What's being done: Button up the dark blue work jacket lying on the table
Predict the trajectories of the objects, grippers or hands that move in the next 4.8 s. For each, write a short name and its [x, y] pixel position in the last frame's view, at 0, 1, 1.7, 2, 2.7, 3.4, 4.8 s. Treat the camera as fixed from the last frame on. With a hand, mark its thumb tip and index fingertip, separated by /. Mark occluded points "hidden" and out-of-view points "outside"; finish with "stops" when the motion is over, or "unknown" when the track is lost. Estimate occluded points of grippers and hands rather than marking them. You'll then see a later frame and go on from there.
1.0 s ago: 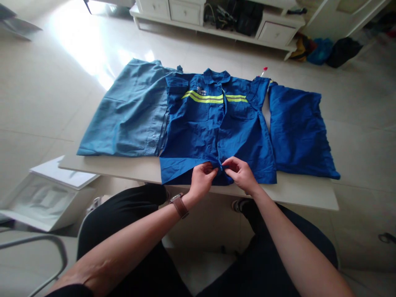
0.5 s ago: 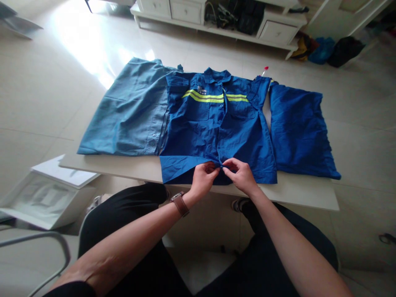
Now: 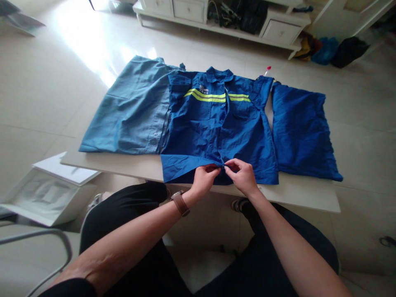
right hand: [225, 167]/[224, 166] [223, 169]/[222, 166] [224, 171]/[223, 170] [224, 171]/[222, 171] [226, 168]/[226, 171] [228, 167]/[227, 172] [218, 173]/[213, 165]

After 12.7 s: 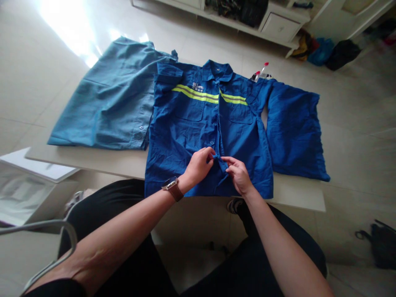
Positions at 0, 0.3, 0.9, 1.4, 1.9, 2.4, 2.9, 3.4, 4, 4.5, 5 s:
left hand: [211, 160]/[216, 157] [210, 160]/[215, 157] [210, 160]/[215, 157] [211, 161]/[215, 159] [218, 161]/[213, 158] [216, 161]/[211, 157] [216, 161]/[210, 158] [218, 160]/[210, 158] [216, 158]/[207, 156] [216, 156]/[204, 154] [216, 157]/[205, 154]
right hand: [227, 169]/[219, 159] [223, 170]/[216, 161] [220, 171]/[215, 162] [218, 162]/[217, 162] stops

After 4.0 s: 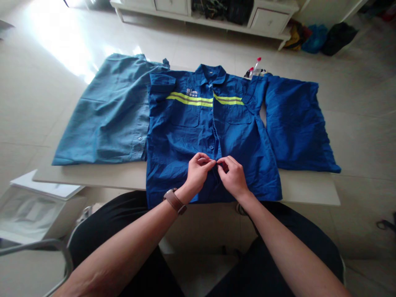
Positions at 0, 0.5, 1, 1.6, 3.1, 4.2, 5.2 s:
dark blue work jacket with yellow stripes: [211, 136] [211, 136] [211, 135] [211, 135] [208, 137] [210, 143] [210, 146]
left hand: [217, 162]/[208, 160] [216, 160]/[204, 158] [217, 160]/[205, 158] [216, 161]/[206, 159] [214, 170]/[218, 169] [215, 180]/[215, 171] [214, 186]/[213, 173]
right hand: [220, 165]/[216, 165] [219, 164]/[217, 164] [220, 164]/[217, 165] [220, 163]/[218, 162] [217, 163]/[219, 166] [225, 171]/[216, 162] [223, 175]/[214, 172]

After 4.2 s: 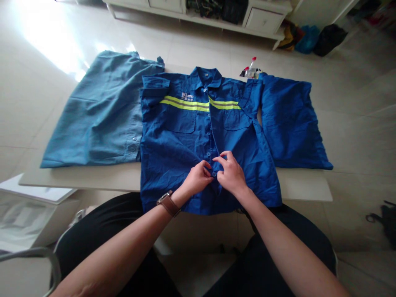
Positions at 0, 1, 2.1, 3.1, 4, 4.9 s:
dark blue work jacket with yellow stripes: [207, 142] [206, 145] [204, 150] stops
left hand: [212, 180]/[212, 170] [211, 185]/[210, 172] [203, 171]/[202, 167] [205, 170]/[204, 167] [207, 165]/[209, 165] [210, 165]/[212, 165]
right hand: [222, 170]/[213, 161] [219, 174]/[211, 172] [215, 172]/[207, 168] [216, 168]/[210, 166] [215, 169]/[211, 160] [213, 167]/[209, 164]

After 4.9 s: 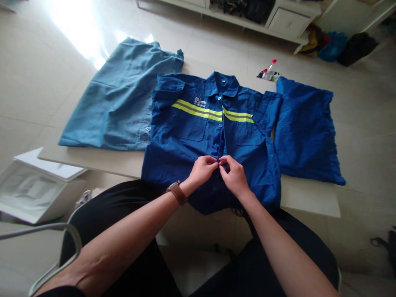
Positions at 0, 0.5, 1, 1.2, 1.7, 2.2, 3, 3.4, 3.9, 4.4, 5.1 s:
dark blue work jacket with yellow stripes: [215, 147] [215, 147] [215, 147] [215, 147] [215, 147] [216, 147] [216, 146] [216, 146] [216, 148] [216, 150] [216, 159]
left hand: [219, 164]/[220, 164] [217, 167]/[218, 161] [217, 167]/[219, 161] [218, 167]/[219, 161] [223, 163]/[219, 163] [223, 162]/[219, 162] [222, 160]/[218, 161] [222, 163]/[218, 161] [220, 169]/[217, 161] [218, 175]/[219, 165] [217, 190]/[217, 185]

